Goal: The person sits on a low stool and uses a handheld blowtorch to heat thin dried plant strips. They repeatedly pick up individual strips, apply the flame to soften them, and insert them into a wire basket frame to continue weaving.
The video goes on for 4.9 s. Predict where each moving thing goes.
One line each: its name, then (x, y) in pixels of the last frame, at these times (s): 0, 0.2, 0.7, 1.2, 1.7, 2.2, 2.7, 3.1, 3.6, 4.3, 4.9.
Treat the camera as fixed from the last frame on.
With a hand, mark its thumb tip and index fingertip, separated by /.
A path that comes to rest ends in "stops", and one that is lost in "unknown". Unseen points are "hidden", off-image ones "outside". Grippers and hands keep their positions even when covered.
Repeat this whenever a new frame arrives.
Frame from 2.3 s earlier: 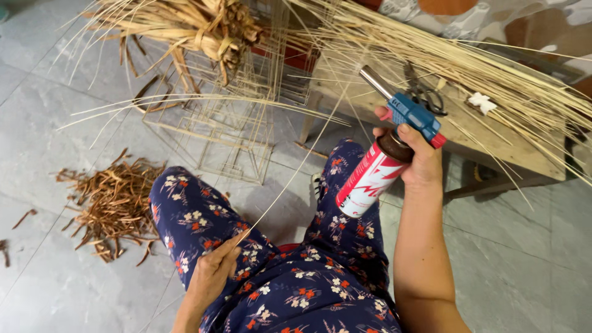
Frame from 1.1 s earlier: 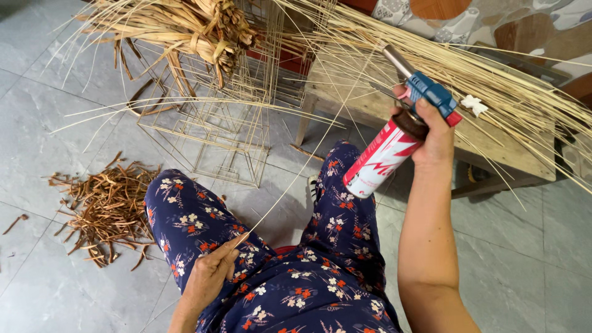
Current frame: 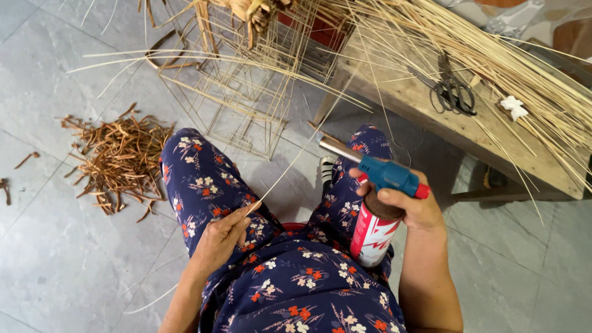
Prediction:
blowtorch with red and white gas canister: (382, 203) (373, 214) (384, 191) (362, 217) (377, 207) (392, 196) (398, 196) (364, 204) (373, 174) (357, 201) (378, 176)
thin pale dried plant strip: (289, 168) (285, 172) (282, 171) (284, 166) (289, 161) (305, 146) (289, 165) (279, 159) (278, 163) (281, 162) (268, 167)
left hand: (247, 220)/(255, 201) (247, 219)/(255, 199) (246, 217)/(254, 199) (255, 203)/(262, 188) (265, 194)/(274, 177) (296, 163)/(301, 148) (280, 187)/(273, 157) (255, 189)/(261, 181) (256, 190)/(262, 181) (261, 187)/(267, 178) (243, 204)/(248, 192)
right hand: (382, 196)/(368, 169) (372, 203)/(355, 176) (390, 175)/(379, 149) (356, 210)/(341, 181) (377, 198)/(364, 167) (397, 180)/(390, 154) (406, 178)/(398, 156) (354, 193)/(345, 171) (370, 147)/(362, 135) (345, 186)/(333, 167) (374, 153)/(366, 135)

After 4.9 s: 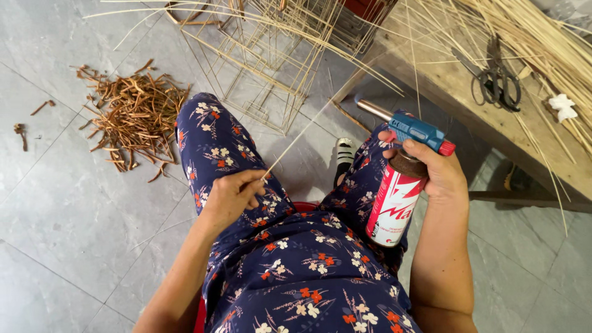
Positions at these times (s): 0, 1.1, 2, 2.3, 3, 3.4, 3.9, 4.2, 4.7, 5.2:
blowtorch with red and white gas canister: (407, 168) (383, 180) (368, 192) (374, 177) (442, 231) (448, 214) (432, 203) (398, 206) (423, 180) (409, 193)
thin pale dried plant strip: (290, 147) (287, 149) (290, 143) (290, 143) (339, 124) (362, 130) (320, 161) (312, 145) stops
left hand: (260, 182)/(266, 171) (259, 180)/(264, 167) (276, 164)/(275, 158) (275, 166)/(271, 160) (317, 146)/(321, 130) (360, 134)/(360, 115) (291, 179)/(297, 173) (285, 163)/(291, 159) stops
right hand: (407, 144)/(399, 123) (377, 159)/(368, 140) (356, 179)/(345, 156) (366, 158)/(357, 140) (458, 229)/(434, 186) (460, 201)/(447, 176) (435, 184)/(424, 165) (389, 193)/(379, 171) (427, 153)/(420, 138) (403, 175)/(393, 156)

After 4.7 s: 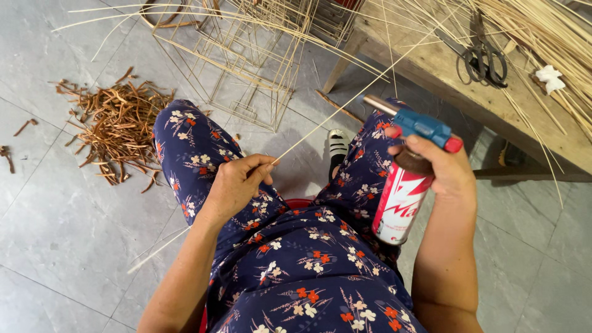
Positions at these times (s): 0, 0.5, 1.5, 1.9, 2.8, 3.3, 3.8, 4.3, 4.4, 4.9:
blowtorch with red and white gas canister: (411, 167) (397, 183) (387, 177) (368, 175) (383, 160) (375, 171) (365, 180) (356, 173) (360, 164) (346, 188)
thin pale dried plant strip: (296, 145) (296, 143) (276, 149) (280, 146) (285, 143) (268, 148) (263, 163) (263, 159) (264, 160) (259, 155)
left hand: (269, 166)/(276, 161) (272, 163)/(280, 159) (256, 176)/(261, 167) (265, 168)/(270, 160) (269, 164)/(272, 156) (258, 189)/(248, 158) (242, 197)/(239, 198) (241, 189)/(238, 186) (240, 189)/(237, 186) (234, 181)/(231, 179)
right hand: (412, 140)/(404, 125) (389, 165)/(378, 146) (378, 159)/(368, 137) (354, 160)/(346, 138) (377, 136)/(371, 119) (367, 153)/(359, 134) (354, 168)/(343, 145) (343, 156)/(334, 136) (350, 144)/(342, 126) (334, 179)/(321, 156)

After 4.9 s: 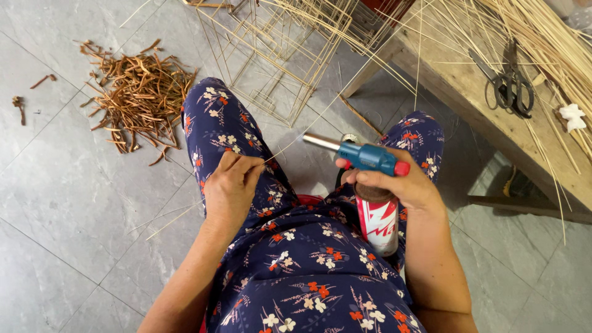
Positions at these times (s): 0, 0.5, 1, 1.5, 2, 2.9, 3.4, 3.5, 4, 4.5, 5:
blowtorch with red and white gas canister: (374, 190) (384, 179) (377, 179) (357, 193) (359, 166) (359, 171) (332, 187) (333, 185) (373, 146) (401, 145) (420, 147)
thin pale dried plant strip: (290, 143) (289, 132) (269, 154) (262, 152) (253, 130) (257, 122) (264, 120) (265, 121) (282, 107) (330, 60) (300, 55)
left hand: (262, 166)/(259, 163) (266, 162)/(262, 152) (245, 207)/(233, 199) (240, 177)/(239, 169) (227, 174)/(226, 166) (235, 169)/(248, 166) (232, 167)/(236, 159) (233, 167)/(236, 159) (228, 176)/(230, 166) (282, 132)/(277, 112) (259, 56)/(265, 51)
right hand: (364, 178)/(352, 154) (377, 163)/(367, 141) (368, 164)/(359, 145) (342, 190)/(328, 156) (349, 152)/(339, 129) (353, 158)/(342, 132) (317, 188)/(302, 154) (317, 183)/(302, 150) (371, 126)/(364, 105) (413, 122)/(403, 107) (435, 126)/(425, 110)

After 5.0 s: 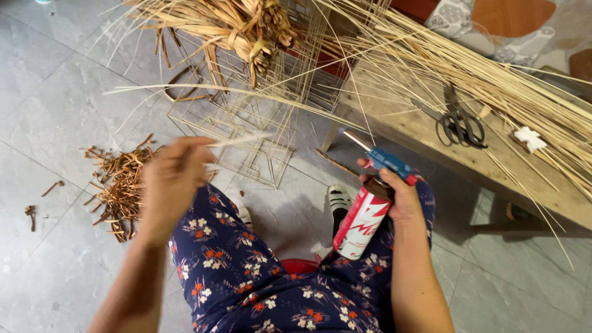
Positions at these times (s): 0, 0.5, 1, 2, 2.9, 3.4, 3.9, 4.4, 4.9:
blowtorch with red and white gas canister: (376, 191) (376, 170) (376, 161) (364, 167) (372, 166) (368, 168) (342, 178) (361, 164) (392, 149)
thin pale dried plant strips: hidden hidden hidden (207, 93) (145, 79) (266, 126) (268, 131) (278, 136) (290, 136)
left hand: (202, 149)/(209, 143) outside (239, 34)/(244, 33) (255, 100)/(258, 101) (96, 80)/(104, 78) (234, 175)/(239, 171) (250, 160)/(254, 156) (252, 168)/(256, 162) (251, 174)/(255, 168)
right hand: (382, 171)/(373, 157) (383, 145)/(373, 136) (379, 143)/(370, 130) (369, 149)/(360, 140) (378, 148)/(368, 132) (376, 152)/(367, 129) (337, 172)/(329, 144) (367, 151)/(360, 129) (412, 133)/(406, 112)

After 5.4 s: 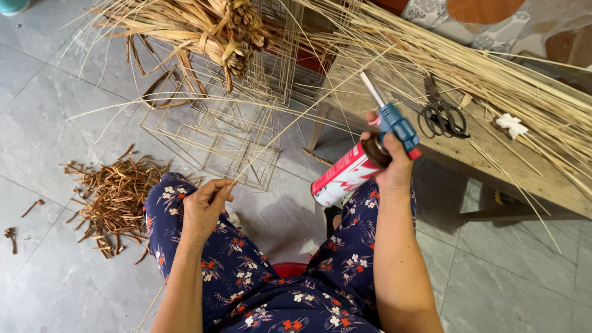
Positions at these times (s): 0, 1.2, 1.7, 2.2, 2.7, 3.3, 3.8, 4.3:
blowtorch with red and white gas canister: (370, 154) (351, 176) (329, 190) (330, 188) (349, 169) (379, 150) (342, 183) (333, 182)
thin pale dried plant strips: (267, 146) (257, 149) (251, 153) (251, 148) (258, 155) (268, 164) (258, 153) (265, 140)
left hand: (229, 187)/(232, 180) (229, 184)/(232, 177) (230, 182)/(231, 173) (228, 180)/(230, 171) (232, 185)/(234, 176) (236, 191)/(240, 183) (236, 178)/(239, 172) (251, 157)/(255, 148)
right hand: (389, 137)/(383, 114) (358, 164)/(350, 140) (326, 188)/(313, 162) (328, 183)/(316, 156) (355, 157)/(347, 133) (398, 132)/(394, 109) (343, 176)/(332, 149) (331, 173)/(321, 151)

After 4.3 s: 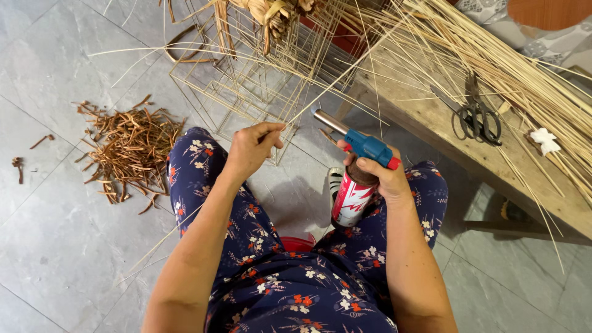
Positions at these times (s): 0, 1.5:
thin pale dried plant strips: (294, 118) (278, 134)
left hand: (277, 133)/(283, 126) (257, 149)/(257, 147)
right hand: (361, 163)/(352, 139) (359, 151)/(357, 135)

